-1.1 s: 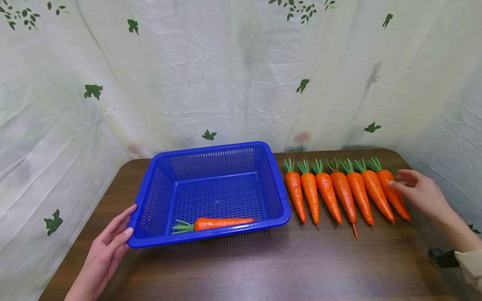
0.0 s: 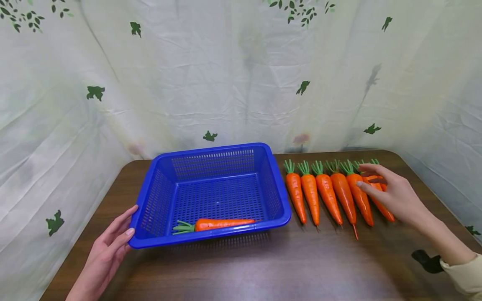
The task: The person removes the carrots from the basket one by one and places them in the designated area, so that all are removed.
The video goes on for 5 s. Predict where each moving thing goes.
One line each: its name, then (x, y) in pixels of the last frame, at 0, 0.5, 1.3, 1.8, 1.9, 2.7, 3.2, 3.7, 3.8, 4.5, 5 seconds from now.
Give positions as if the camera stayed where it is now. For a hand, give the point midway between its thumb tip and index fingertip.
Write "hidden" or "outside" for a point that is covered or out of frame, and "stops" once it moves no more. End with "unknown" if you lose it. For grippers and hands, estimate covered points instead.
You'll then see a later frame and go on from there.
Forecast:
right hand: (350, 177) (328, 180) (294, 181) (274, 184) (271, 185) (236, 188) (213, 185) (197, 191) (194, 194) (194, 217) (200, 226)

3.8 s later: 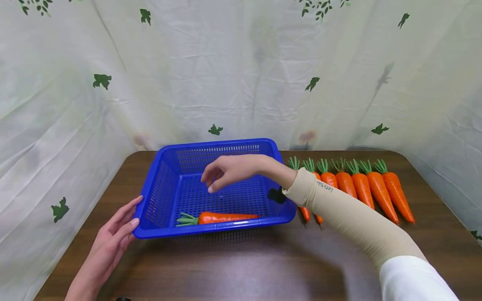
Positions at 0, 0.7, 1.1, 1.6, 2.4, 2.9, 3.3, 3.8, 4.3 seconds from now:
orange toy carrot with green top: (221, 218) (221, 218) (222, 218) (223, 217) (210, 201) (203, 190) (202, 182) (210, 170) (219, 162)
right hand: (200, 188) (198, 211) (203, 220) (204, 221) (192, 199) (187, 186) (187, 176) (197, 160) (206, 150)

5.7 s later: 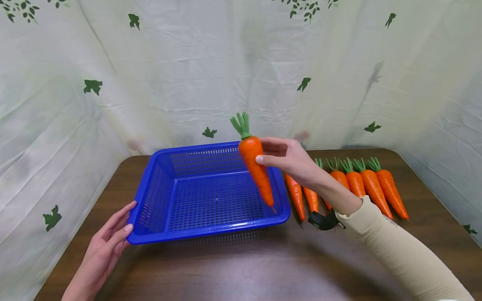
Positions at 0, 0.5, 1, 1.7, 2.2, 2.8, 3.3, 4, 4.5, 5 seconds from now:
orange toy carrot with green top: (257, 167) (276, 174) (290, 182) (313, 191) (333, 195) (353, 198) (368, 198) (390, 192) (402, 186) (405, 182)
right hand: (247, 152) (268, 158) (282, 166) (306, 176) (327, 180) (345, 183) (362, 183) (380, 177) (390, 171) (394, 169)

